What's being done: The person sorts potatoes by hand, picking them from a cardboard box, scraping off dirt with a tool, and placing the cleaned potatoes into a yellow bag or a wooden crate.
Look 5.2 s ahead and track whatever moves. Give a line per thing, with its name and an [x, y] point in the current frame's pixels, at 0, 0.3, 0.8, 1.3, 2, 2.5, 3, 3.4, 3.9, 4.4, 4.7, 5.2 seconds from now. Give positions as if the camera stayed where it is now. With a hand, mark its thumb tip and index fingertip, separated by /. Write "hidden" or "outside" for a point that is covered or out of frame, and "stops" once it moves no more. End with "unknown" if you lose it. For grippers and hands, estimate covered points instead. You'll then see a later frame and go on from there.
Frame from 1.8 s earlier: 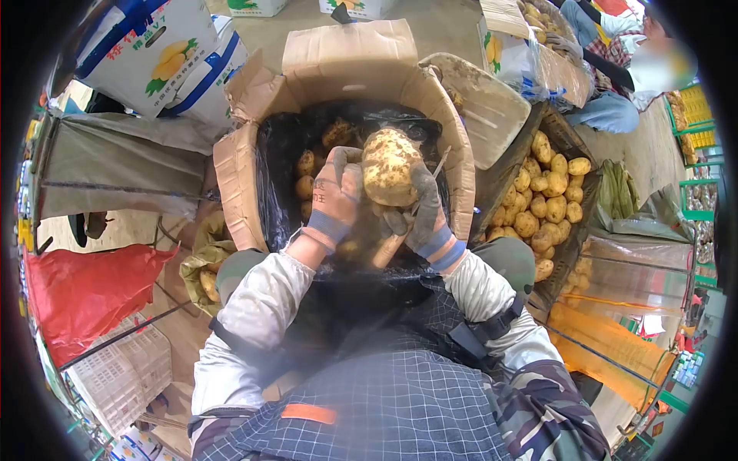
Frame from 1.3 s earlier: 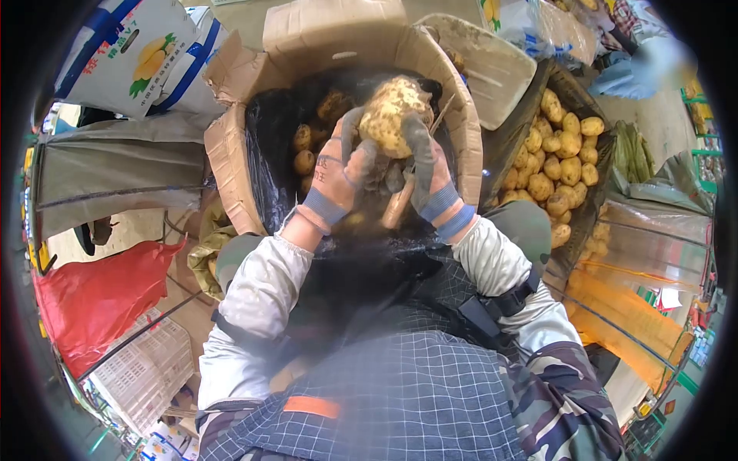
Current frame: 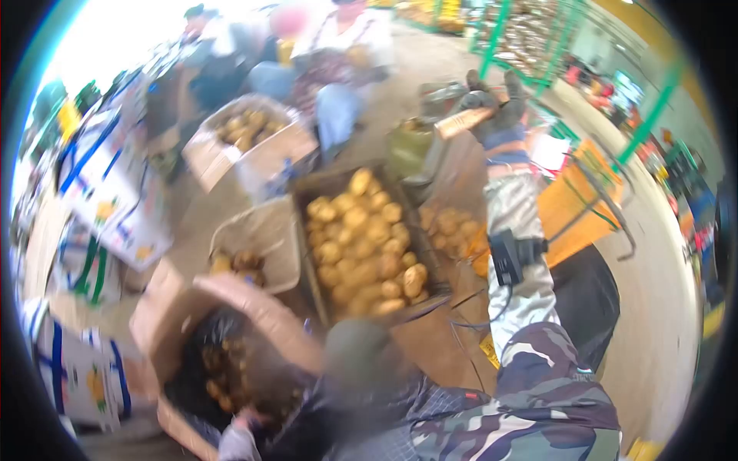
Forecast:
wooden-handled knife: [479, 115] [267, 352] [235, 393] [218, 377] [227, 369] [264, 325] [305, 284] [260, 325] [219, 362] [217, 376] [218, 387] [224, 379]
round dirt-patched potato: hidden [237, 400] [198, 393] [195, 388] [195, 347] [224, 309] [271, 252] hidden hidden hidden hidden hidden
pair of small potatoes: hidden hidden hidden hidden hidden hidden [230, 392] [211, 405] [198, 403] [189, 392] stops
left hand: [278, 423]/[263, 404] [226, 401]/[224, 386] [201, 418]/[179, 381] [210, 411]/[179, 377] [213, 393]/[210, 390] [245, 404]/[238, 398] [245, 396]/[228, 387] [188, 413]/[201, 399] [178, 412]/[188, 390] [176, 398]/[181, 381] [176, 396]/[183, 380] [188, 395]/[184, 379]
right hand: [510, 75]/[481, 72] [227, 326]/[220, 318] [205, 376]/[199, 374] [204, 377]/[190, 362] [206, 335]/[200, 344] [244, 312]/[233, 313] [292, 258]/[280, 259] [469, 113]/[462, 119] [204, 376]/[208, 373] [213, 399]/[203, 377] [219, 403]/[201, 376] [206, 390]/[199, 372]

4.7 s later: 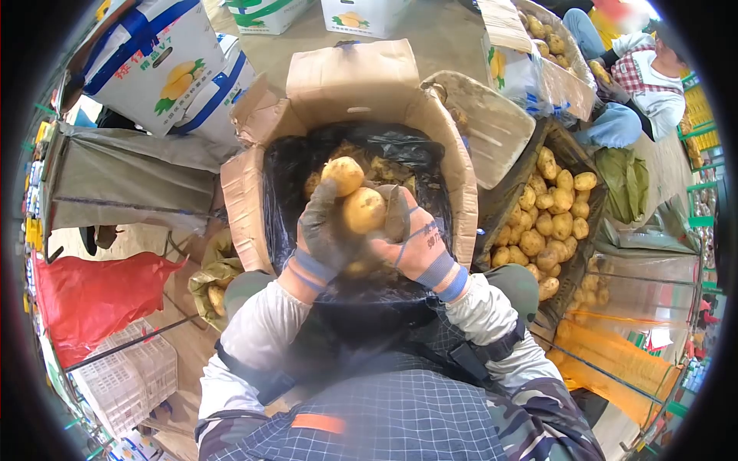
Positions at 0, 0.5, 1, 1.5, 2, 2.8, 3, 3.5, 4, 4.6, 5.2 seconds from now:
wooden-handled knife: [394, 221] [427, 227] [412, 234] [438, 219] [474, 187] [437, 223] [432, 228] [421, 230] [434, 213] [407, 207] [442, 191]
pair of small potatoes: [353, 194] [357, 187] [313, 226] hidden hidden hidden hidden hidden hidden hidden hidden
smooth oval potato: hidden hidden hidden hidden hidden [387, 198] [385, 200] [388, 194] [379, 205] [360, 200] [372, 202]
left hand: [325, 182]/[353, 172] [344, 195]/[348, 169] [301, 204]/[324, 183] [103, 139]/[81, 117] [322, 186]/[328, 180] [366, 241]/[336, 167] [351, 229]/[343, 177] [337, 199]/[350, 188] [353, 216]/[372, 180] [368, 231]/[353, 172] [378, 243]/[358, 170]
right hand: [373, 236]/[384, 190] [394, 219]/[391, 185] [385, 224]/[386, 179] [411, 182]/[411, 177] [447, 187]/[445, 178] [412, 214]/[388, 178] [417, 222]/[387, 174] [428, 214]/[381, 181] [408, 224]/[398, 165] [404, 223]/[406, 194] [418, 196]/[422, 170]

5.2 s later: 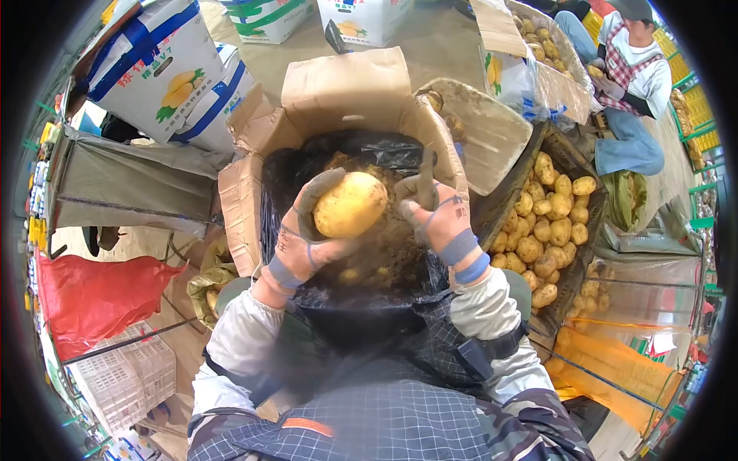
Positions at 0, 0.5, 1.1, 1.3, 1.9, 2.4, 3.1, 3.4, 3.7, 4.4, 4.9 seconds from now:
wooden-handled knife: [427, 196] [543, 205] [540, 309] [520, 296] [557, 236] [385, 226] [380, 232] [404, 226] [420, 225] [411, 250] [418, 245]
smooth oval potato: [349, 205] [534, 148] [538, 275] [510, 259] [498, 254] [498, 254] [498, 254] [498, 254] [498, 254] hidden hidden
large oblong potato: hidden hidden hidden hidden [346, 225] [336, 227] [343, 227] [341, 225] [354, 228] [188, 282] [235, 282]
left hand: [358, 246]/[340, 175] [294, 174]/[297, 160] [316, 225]/[311, 206] [334, 224]/[323, 209] [341, 207]/[369, 204] [293, 213]/[340, 212] [312, 203]/[347, 210] [310, 199]/[352, 206] [311, 204]/[351, 203] [153, 301]/[170, 276] [232, 296]/[216, 275]
right hand: [403, 201]/[407, 175] [561, 170]/[549, 169] [538, 279]/[537, 277] [509, 264]/[512, 254] [541, 212]/[542, 195] [369, 243]/[370, 206] [378, 247]/[382, 213] [381, 229]/[374, 195] [390, 208]/[384, 198] [388, 216]/[386, 212] [399, 213]/[397, 208]

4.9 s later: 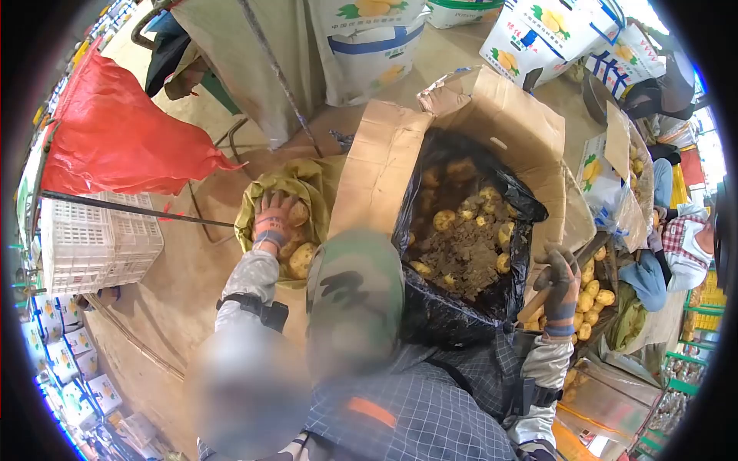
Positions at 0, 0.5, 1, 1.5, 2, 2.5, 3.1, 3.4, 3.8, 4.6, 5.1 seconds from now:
wooden-handled knife: [553, 282] [521, 285] [317, 200] [298, 157] [275, 103] [353, 123] [467, 169] [533, 261] [517, 252] [554, 292] [534, 265]
yellow woven bag: [288, 219] [285, 224] [273, 227] [271, 228] [240, 203] [257, 202] [292, 193] [275, 183] [280, 179] stops
left hand: [298, 227]/[292, 196] [278, 243]/[256, 225] [252, 249]/[222, 246] [225, 257]/[224, 254] [167, 243]/[168, 230] [183, 236]/[192, 228] [214, 253]/[206, 235] [193, 227]/[186, 216] [451, 209]/[456, 186] [527, 232]/[517, 253] [506, 214]/[501, 247]
right hand: [558, 254]/[549, 248] [517, 247]/[514, 244] [277, 186]/[295, 178] [284, 185]/[296, 177] [261, 112]/[283, 97] [299, 111]/[320, 100] [426, 156]/[437, 145] [520, 231]/[514, 229] [507, 258]/[518, 247] [548, 292]/[552, 275] [516, 272]/[528, 241]

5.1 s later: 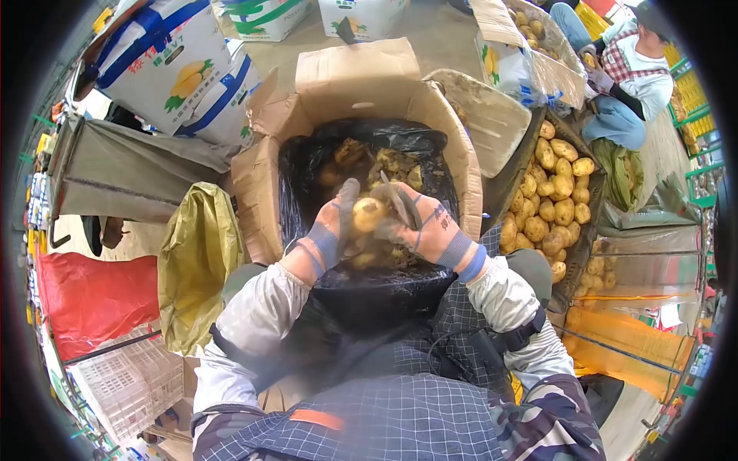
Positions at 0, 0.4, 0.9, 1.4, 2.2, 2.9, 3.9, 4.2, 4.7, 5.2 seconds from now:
wooden-handled knife: [401, 207] [422, 197] [469, 191] [472, 193] [65, 170] [390, 162] [404, 166] [401, 171] [497, 135] [497, 139]
small dirt-spotted potato: [369, 214] [395, 170] [447, 157] [454, 154] hidden hidden hidden hidden hidden hidden
blemished yellow potato: hidden hidden hidden hidden [348, 175] [350, 170] [377, 180] [375, 182] [488, 107] [473, 127]
left hand: [350, 178]/[371, 209] [370, 187]/[370, 186] [367, 267]/[356, 258] [366, 266]/[358, 260] [270, 178]/[296, 158] [275, 146]/[340, 147] [361, 162]/[378, 140] [363, 166]/[377, 144] [350, 165]/[349, 169] [358, 205]/[356, 203]
right hand: [380, 229]/[380, 189] [394, 172]/[396, 167] [452, 155]/[443, 156] [467, 150]/[446, 151] unknown

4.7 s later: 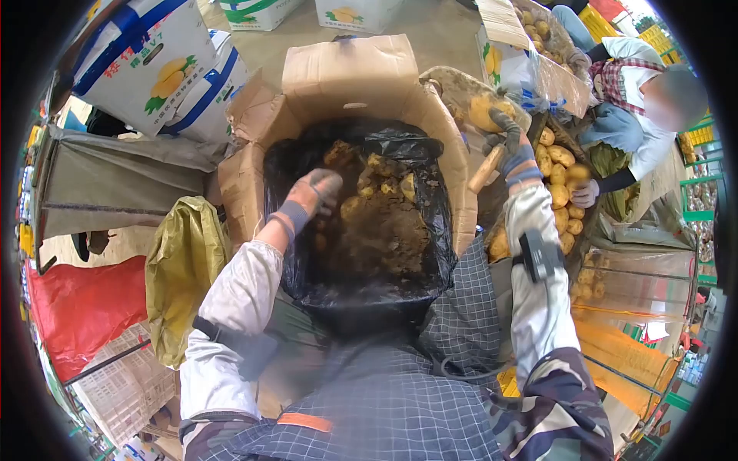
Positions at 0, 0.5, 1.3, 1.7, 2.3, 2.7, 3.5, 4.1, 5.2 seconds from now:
wooden-handled knife: [498, 150] [497, 152] [429, 186] [431, 204] [422, 180] [432, 185] [430, 181] [433, 182] [436, 189]
blemished yellow potato: [489, 113] [471, 132] stops
round yellow potato: hidden hidden [383, 199] [362, 198] [383, 171] [382, 177] [375, 177] [376, 186] [383, 192]
left hand: [339, 179]/[338, 179] [347, 208]/[345, 206] [366, 180]/[394, 177] [340, 189]/[362, 176] [362, 188]/[371, 144] [385, 198]/[373, 143] [378, 198]/[368, 145] [377, 202]/[373, 153] [381, 208]/[379, 153]
right hand: [494, 116]/[488, 115] [501, 116]/[493, 115] [422, 197]/[427, 170] [402, 209]/[410, 189] [389, 199]/[389, 142] [408, 183]/[395, 150] [407, 184]/[401, 159] [408, 192]/[403, 170] [411, 171]/[405, 171]

